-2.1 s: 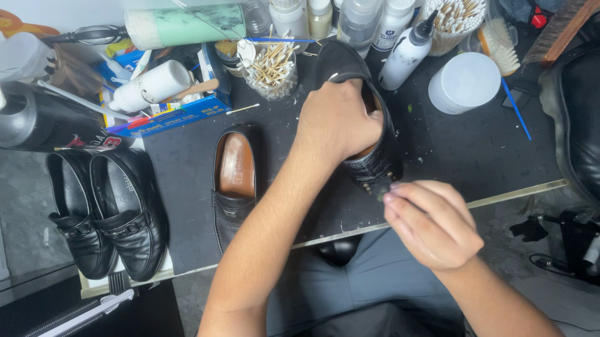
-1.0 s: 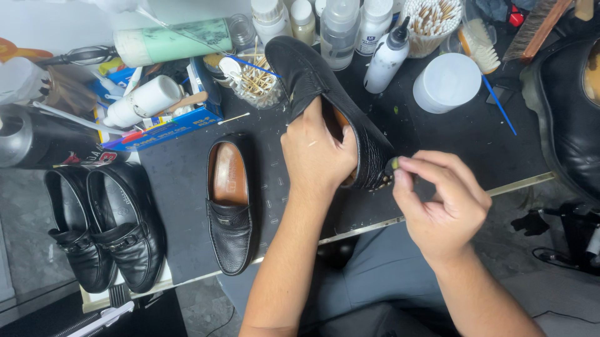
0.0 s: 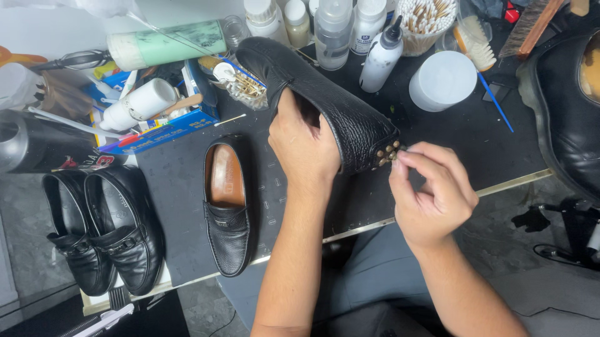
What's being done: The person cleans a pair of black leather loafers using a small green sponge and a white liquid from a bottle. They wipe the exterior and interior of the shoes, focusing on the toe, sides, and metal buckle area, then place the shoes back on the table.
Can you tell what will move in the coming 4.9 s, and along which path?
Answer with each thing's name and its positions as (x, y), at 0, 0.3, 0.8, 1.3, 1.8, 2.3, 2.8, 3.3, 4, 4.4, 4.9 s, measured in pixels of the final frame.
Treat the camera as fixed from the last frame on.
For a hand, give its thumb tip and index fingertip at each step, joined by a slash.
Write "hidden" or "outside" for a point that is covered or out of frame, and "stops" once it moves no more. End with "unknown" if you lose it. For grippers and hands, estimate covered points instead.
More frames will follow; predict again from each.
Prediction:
black leather loafer with tan insole: (323, 103) (327, 107) (333, 127) (316, 126) (328, 178) (327, 164) stops
small black-stained green sponge: (397, 154) (378, 175) (417, 187) (412, 189) (397, 166) (414, 163) (380, 185) (302, 183) (312, 174) (316, 171) (313, 169)
white squeeze bottle with black nozzle: (381, 59) (381, 59) (381, 59) (381, 59) (381, 59) (381, 59) (381, 59) (381, 59) (406, 111) (392, 133) (389, 135)
left hand: (322, 94)/(306, 87) (323, 98)/(310, 91) (337, 115)/(322, 111) (345, 149)/(325, 129) (323, 219)/(333, 191) (313, 183)/(315, 163) (381, 197)/(368, 165) (309, 201)/(287, 172) (316, 192)/(295, 165) (320, 188)/(300, 159) (317, 186)/(297, 157)
right hand: (399, 156)/(405, 154) (387, 173)/(393, 174) (413, 189)/(426, 184) (415, 192)/(424, 184) (413, 168)/(407, 153) (430, 168)/(422, 150) (399, 183)/(385, 168) (407, 66)/(350, 71) (412, 123)/(397, 101) (388, 154)/(384, 126) (378, 156)/(384, 125)

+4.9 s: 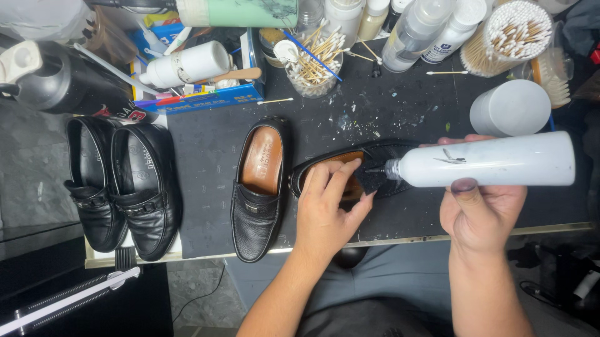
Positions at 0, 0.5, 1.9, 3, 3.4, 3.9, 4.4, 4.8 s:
small black-stained green sponge: (370, 176) (371, 175) (359, 170) (415, 170) (445, 150) (429, 155) (405, 166) (398, 170)
white squeeze bottle with black nozzle: (483, 162) (497, 147) (451, 87) (450, 81) stops
left hand: (369, 194)/(357, 160) (367, 192)/(357, 159) (361, 189)/(347, 154) (394, 186)/(375, 133) (369, 179)/(349, 150) (380, 187)/(379, 172) (375, 190)/(376, 167) (376, 190)/(376, 164)
right hand: (462, 181)/(469, 146) (485, 161)/(483, 133) (475, 82)/(412, 93) (438, 171)/(431, 155) (452, 162)/(458, 145) (436, 169)/(439, 157) (415, 178)/(414, 167) (401, 172)/(409, 171)

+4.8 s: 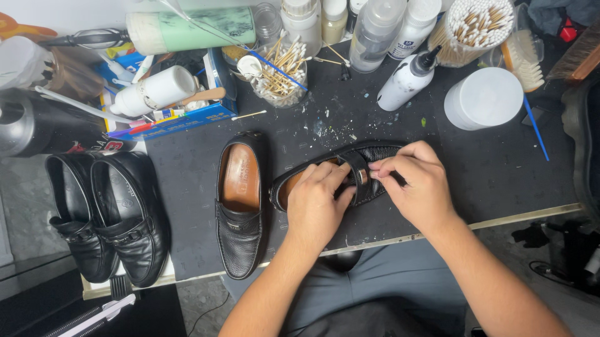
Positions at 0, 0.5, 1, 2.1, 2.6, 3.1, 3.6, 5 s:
small black-stained green sponge: (372, 171) hidden hidden (349, 175) hidden hidden hidden (362, 157)
left hand: (352, 193)/(349, 167) (359, 180)/(353, 173) (343, 161)/(338, 157) (352, 188)/(342, 188) (342, 170)/(335, 168) (349, 169)/(344, 168) (336, 170)/(329, 165) (350, 171)/(330, 170)
right hand: (375, 173)/(382, 171) (386, 171)/(398, 166) (398, 179)/(410, 146) (396, 178)/(408, 139) (396, 181)/(414, 145) (395, 180)/(412, 145) (395, 179)/(414, 144) (405, 172)/(409, 152)

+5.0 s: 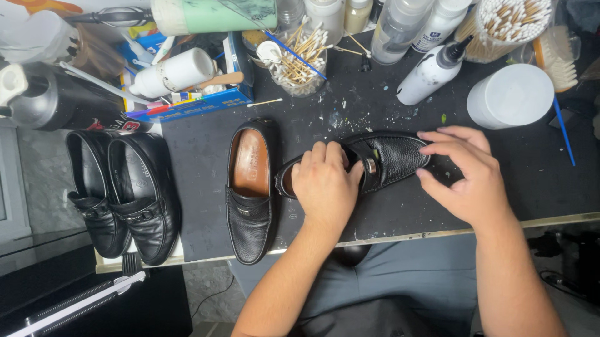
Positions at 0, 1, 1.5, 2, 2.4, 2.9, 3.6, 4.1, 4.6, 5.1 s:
black leather loafer with tan insole: (356, 165) (354, 166) (353, 166) (350, 165) (346, 167) (347, 164) (348, 170) (356, 168) (355, 172) (351, 180)
small black-stained green sponge: (376, 154) (384, 153) (371, 151) (338, 150) (337, 154) (342, 170) (350, 194) (406, 132) (364, 144) (367, 167)
left hand: (363, 167)/(343, 165) (322, 161)/(323, 157) (319, 163)/(321, 156) (322, 165)/(321, 150) (323, 166)/(322, 150) (321, 165)/(324, 146) (326, 169)/(329, 149) (331, 165)/(328, 151) (318, 146)/(331, 146) (308, 180)/(332, 168)
right hand: (420, 172)/(425, 152) (389, 161)/(386, 151) (379, 164)/(377, 153) (341, 161)/(339, 150) (347, 173)/(348, 169) (348, 172)/(345, 165) (355, 188)/(353, 189) (414, 138)/(414, 131) (372, 151)/(364, 141) (376, 172)/(368, 163)

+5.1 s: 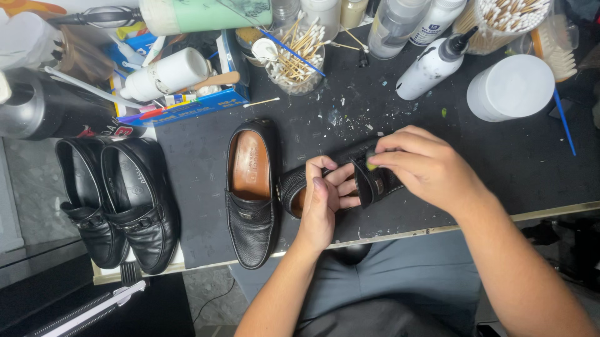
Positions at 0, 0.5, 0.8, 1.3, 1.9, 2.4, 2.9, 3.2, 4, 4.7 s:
black leather loafer with tan insole: (354, 176) (351, 175) (354, 176) (355, 168) (355, 168) (354, 166) (372, 160) (373, 162) (373, 193) (366, 173)
small black-stained green sponge: (371, 162) (367, 163) (376, 157) (390, 134) (383, 135) (399, 179) (388, 180) (393, 173) (405, 199) (389, 201)
left hand: (311, 178)/(335, 164) (299, 171)/(330, 164) (299, 174)/(330, 167) (370, 253)/(359, 244) outside (358, 169)/(346, 172) (331, 173)/(356, 167) (326, 169)/(354, 164) (368, 226)/(361, 190) (375, 205)/(354, 166)
right hand: (381, 167)/(373, 158) (375, 170)/(370, 161) (384, 169)/(376, 161) (396, 142)/(393, 132) (390, 144)/(388, 134) (403, 186)/(410, 180) (395, 180)/(400, 171) (399, 175)/(402, 170) (409, 204)/(414, 198) (396, 197)/(400, 197)

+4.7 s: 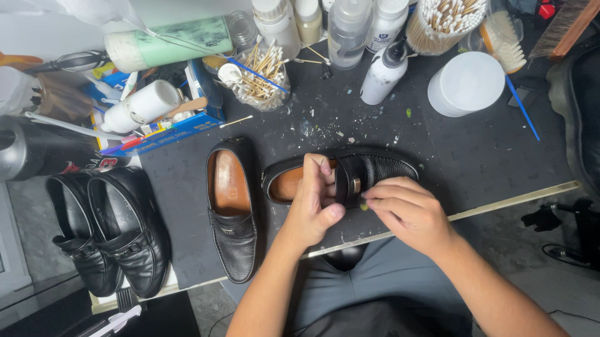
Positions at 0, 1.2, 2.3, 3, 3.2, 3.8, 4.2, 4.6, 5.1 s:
black leather loafer with tan insole: (341, 178) (339, 178) (339, 181) (342, 179) (342, 188) (335, 188) (342, 168) (321, 182) (317, 178)
small black-stained green sponge: (364, 203) hidden (372, 166) (367, 201) (404, 180) (420, 154) (429, 160) (381, 150) (330, 211)
left hand: (344, 208)/(328, 173) (311, 175)/(330, 157) (288, 190)/(331, 162) (300, 186)/(327, 142) (305, 223)/(319, 156) (319, 280)/(282, 181) (223, 194)/(291, 142) (230, 179)/(291, 150) (244, 172)/(286, 136)
right hand: (370, 199)/(374, 198) (355, 187)/(351, 178) (380, 175)/(374, 164) (375, 206)/(374, 198) (403, 188)/(403, 181) (425, 165)/(425, 156) (436, 175)/(445, 164) (391, 165)/(399, 154) (339, 217)/(341, 210)

